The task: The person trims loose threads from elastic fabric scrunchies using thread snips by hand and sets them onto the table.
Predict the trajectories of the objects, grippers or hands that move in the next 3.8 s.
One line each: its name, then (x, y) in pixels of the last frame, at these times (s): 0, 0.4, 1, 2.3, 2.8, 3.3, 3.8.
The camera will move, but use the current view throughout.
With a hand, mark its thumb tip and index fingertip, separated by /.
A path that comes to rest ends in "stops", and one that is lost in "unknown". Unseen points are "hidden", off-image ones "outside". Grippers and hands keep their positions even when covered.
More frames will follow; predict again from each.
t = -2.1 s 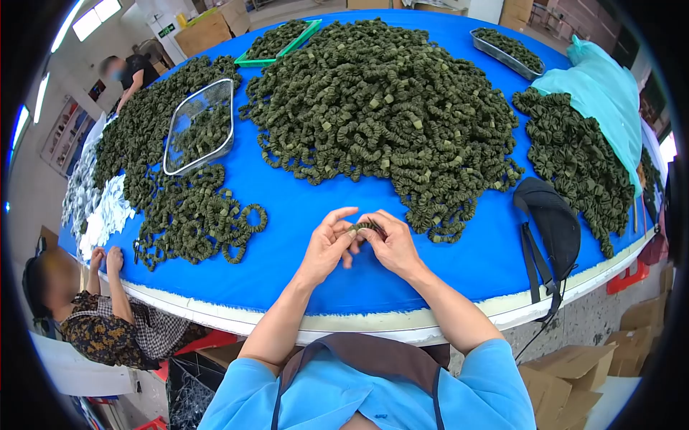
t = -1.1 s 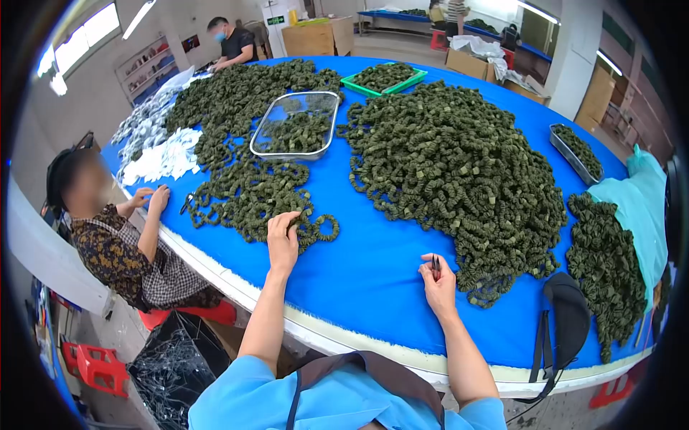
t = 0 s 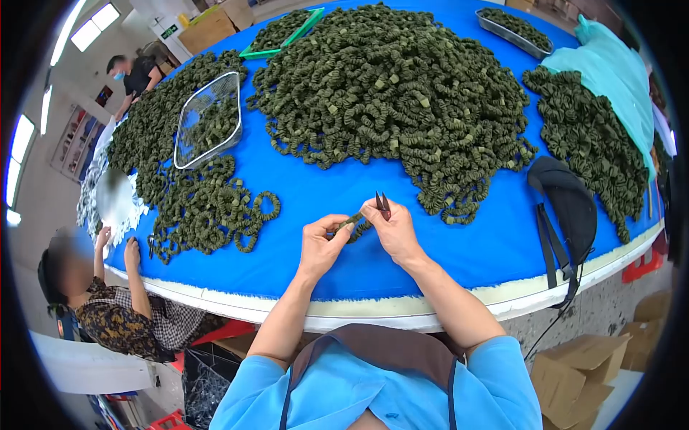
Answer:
red thread snips: (383, 207) (384, 207) hidden (376, 220) (373, 219) (382, 213) (376, 216)
olive green scrunchie: (351, 227) (359, 226) (336, 212) (358, 235) (356, 237) (360, 231) (263, 212)
left hand: (352, 229)/(353, 219) (351, 231)/(350, 216) (331, 221)/(329, 200) (346, 220)/(355, 232) (345, 223)/(355, 232) (353, 222)/(363, 225) (279, 216)/(268, 204)
right hand: (365, 210)/(364, 213) (364, 210)/(361, 212) (345, 234)/(340, 225) (365, 221)/(362, 215) (365, 219)/(362, 215) (373, 216)/(372, 217) (363, 221)/(361, 214)

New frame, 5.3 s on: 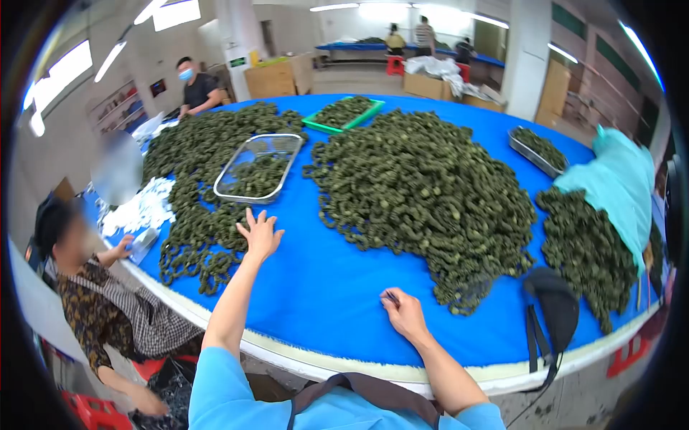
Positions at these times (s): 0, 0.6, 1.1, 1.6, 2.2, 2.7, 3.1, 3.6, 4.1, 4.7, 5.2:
red thread snips: (393, 299) (392, 298) (397, 295) (415, 288) (406, 296) hidden hidden hidden hidden (414, 296) (414, 296)
olive green scrunchie: hidden (357, 224) (393, 284) (395, 295) (388, 294) (391, 322) (376, 322) (378, 320) (378, 326) (382, 324) (384, 323)
left hand: (280, 234)/(272, 221) (356, 222)/(353, 218) (382, 291)/(382, 283) (385, 293)/(389, 287) (385, 293)/(389, 278) (391, 312)/(399, 310) (380, 316)/(389, 315) (381, 313)/(389, 311) (380, 320)/(388, 318) (384, 319)/(392, 315) (382, 318)/(392, 313)
right hand: (387, 302)/(386, 295) (391, 302)/(390, 297) (399, 290)/(395, 289) (400, 291)/(395, 285) (393, 296)/(395, 282) (383, 271)/(380, 261) (326, 264)/(322, 260) (326, 258)/(321, 253) (287, 256)/(277, 247) (274, 244)/(273, 240) (293, 246)/(292, 240)

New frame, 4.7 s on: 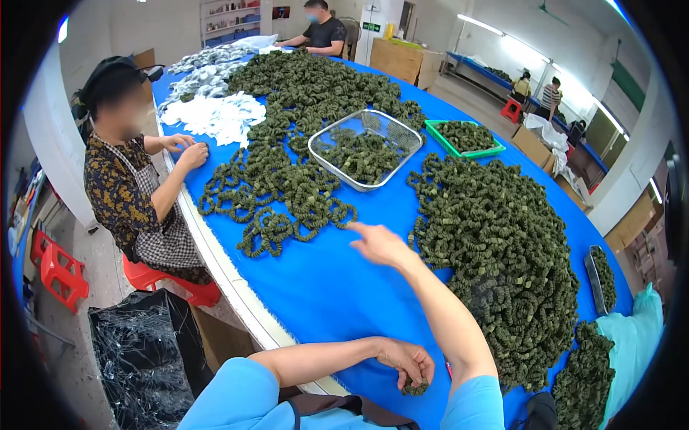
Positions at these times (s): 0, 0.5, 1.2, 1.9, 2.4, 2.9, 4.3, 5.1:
right hand: (357, 250)/(355, 243) (368, 257)/(370, 249) (376, 257)/(381, 258) (357, 260)/(353, 252) (386, 243)/(386, 228) (376, 306)/(370, 303) (383, 343)/(380, 334) (389, 342)/(387, 336)

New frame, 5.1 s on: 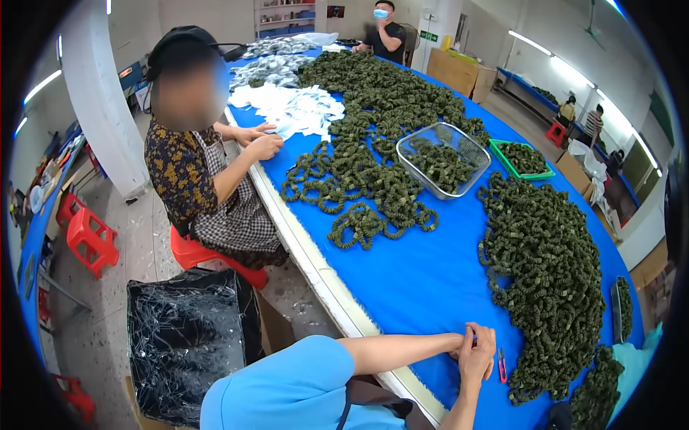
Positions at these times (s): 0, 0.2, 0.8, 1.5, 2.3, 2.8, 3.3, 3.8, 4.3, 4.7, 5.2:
left hand: (483, 369)/(487, 375) (483, 372)/(486, 376) (478, 374)/(480, 377) (476, 381)/(478, 381) (484, 384)/(484, 381) (496, 327)/(502, 277) (482, 337)/(485, 294) (486, 329)/(481, 295) (486, 345)/(492, 310) (482, 344)/(492, 310) (480, 341)/(491, 310)
right hand: (468, 334)/(467, 328) (468, 339)/(468, 333) (475, 354)/(474, 349) (469, 353)/(469, 347) (492, 322)/(490, 302) (515, 334)/(530, 290) (485, 339)/(499, 302) (491, 322)/(497, 292) (512, 288)/(512, 288) (525, 287)/(528, 284) (515, 308)/(508, 291)

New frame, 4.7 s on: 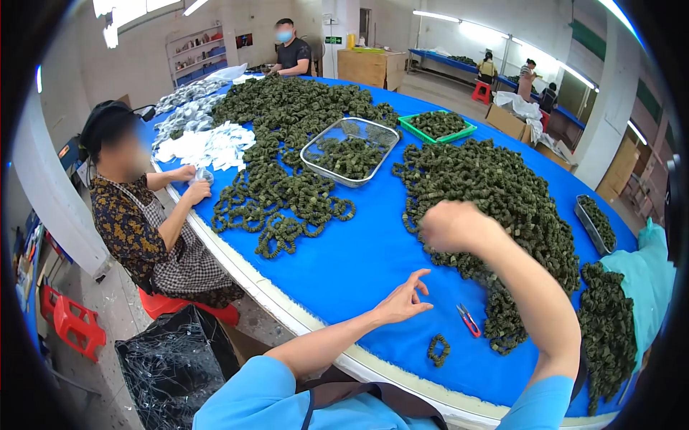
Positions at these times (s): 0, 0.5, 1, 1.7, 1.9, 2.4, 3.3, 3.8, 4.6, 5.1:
red thread snips: (469, 321) (469, 321) (474, 320) (481, 317) (469, 318) (488, 314) (474, 316) (473, 317) (476, 319) (478, 323)
olive green scrunchie: (438, 349) (438, 349) (438, 349) (466, 298) (457, 297) (466, 308) (457, 316) (455, 317) (464, 310) (458, 312)
left hand: (429, 306)/(427, 271) (427, 303)/(427, 271) (423, 309)/(426, 279) (458, 302)/(457, 300) (453, 300)/(451, 298) (461, 311)/(463, 296) (458, 308)/(456, 311) (458, 307)/(453, 312) (454, 307)/(454, 296) (451, 305)/(453, 294)
right hand: (436, 237)/(440, 233) (429, 259)/(418, 246) (454, 326)/(459, 309) (489, 300)/(482, 295) (478, 300)/(469, 297) (472, 308)/(472, 302) (462, 309)/(461, 307) (460, 311)/(460, 307) (467, 313)/(471, 306) (469, 314)/(475, 303)

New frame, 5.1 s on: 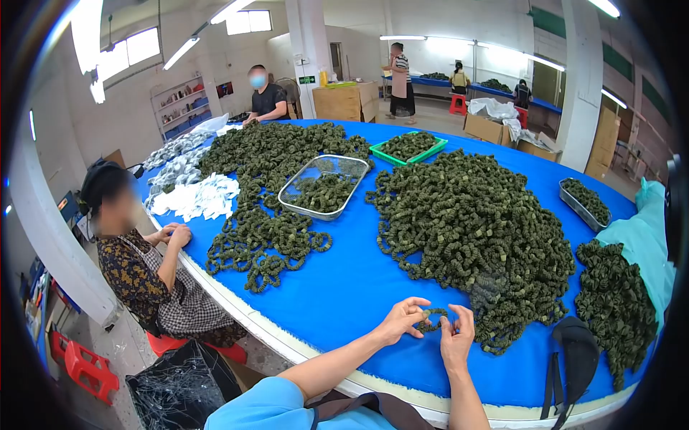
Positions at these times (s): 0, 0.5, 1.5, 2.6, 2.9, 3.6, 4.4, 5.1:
olive green scrunchie: (433, 319) (431, 327) (430, 328) (429, 336) (435, 331) (435, 329) (437, 330) (427, 323)
left hand: (426, 314)/(429, 303) (431, 317)/(434, 305) (427, 319)/(428, 327) (434, 320)/(440, 312) (437, 319)/(443, 313) (434, 318)/(442, 308) (438, 321)/(441, 327) (430, 311)/(433, 311)
right hand: (444, 319)/(448, 308) (436, 324)/(436, 317) (433, 323)/(435, 315) (434, 324)/(433, 324) (449, 318)/(448, 320) (448, 317)/(446, 318) (449, 312)/(447, 313) (432, 322)/(429, 322)

